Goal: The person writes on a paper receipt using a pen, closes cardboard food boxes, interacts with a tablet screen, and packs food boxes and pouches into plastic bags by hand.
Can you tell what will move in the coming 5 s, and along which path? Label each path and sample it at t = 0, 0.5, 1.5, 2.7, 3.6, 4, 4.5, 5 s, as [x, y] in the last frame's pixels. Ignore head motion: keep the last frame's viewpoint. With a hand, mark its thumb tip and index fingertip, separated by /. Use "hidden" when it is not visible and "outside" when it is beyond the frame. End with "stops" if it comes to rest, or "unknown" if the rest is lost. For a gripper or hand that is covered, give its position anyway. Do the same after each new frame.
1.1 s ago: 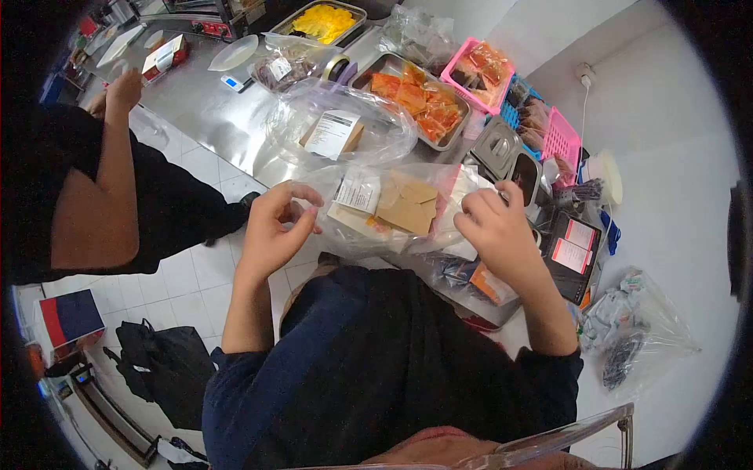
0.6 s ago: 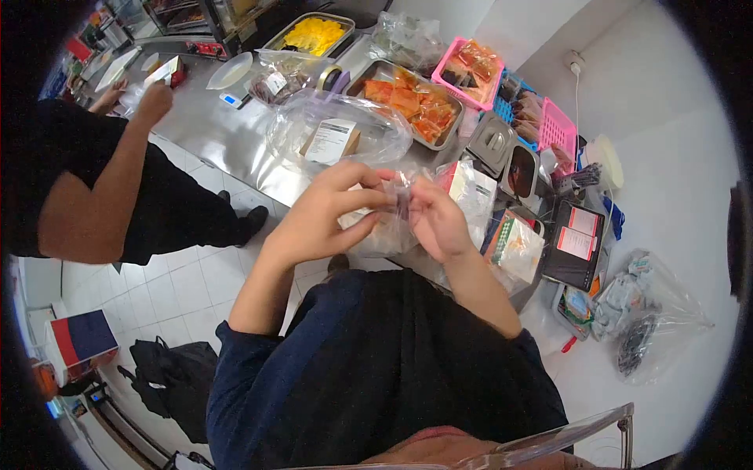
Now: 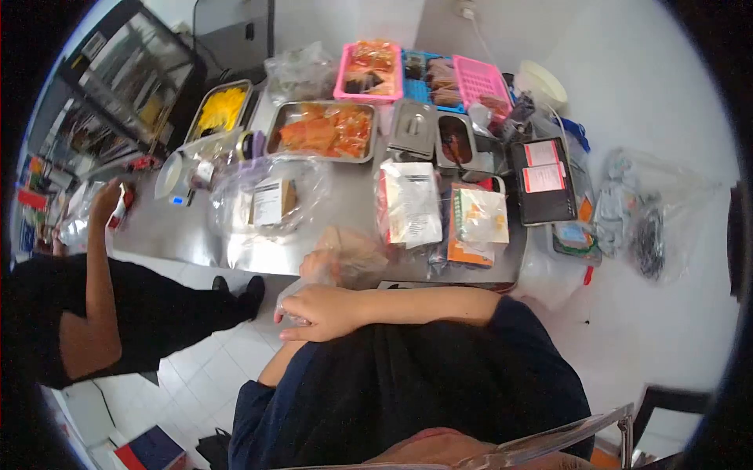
clear plastic bag with cardboard food boxes and receipt: [351, 258] [364, 248] [365, 261] [334, 255] [334, 254] [334, 248] [324, 247] [319, 246]
thin twist tie: hidden hidden hidden hidden [505, 154] [482, 161] [441, 175] [380, 197]
left hand: [338, 258]/[327, 245] [268, 206]/[293, 200] [327, 210]/[326, 210] [374, 271]/[371, 267] [331, 249]/[326, 239] [337, 217]/[331, 213] [356, 245]/[351, 238] [348, 261]/[345, 245]
right hand: [287, 338]/[284, 321] [427, 202]/[391, 184] [527, 131]/[506, 130] [480, 155]/[482, 152] [507, 142]/[508, 137] [361, 296]/[337, 281] [364, 296]/[355, 287] [374, 195]/[376, 188]

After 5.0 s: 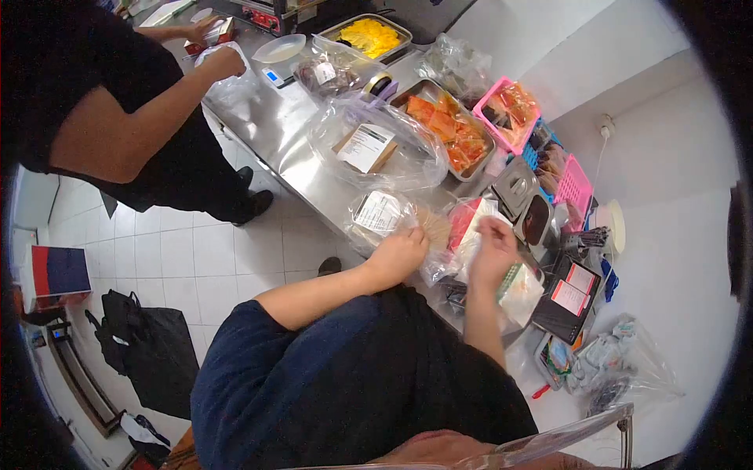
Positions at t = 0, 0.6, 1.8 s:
thin twist tie: [485, 228] [442, 236] hidden
left hand: [412, 254]/[419, 240] [425, 246]/[427, 236] [416, 219]/[415, 212]
right hand: [482, 222]/[486, 218] [434, 235]/[435, 229] [411, 239]/[412, 230]

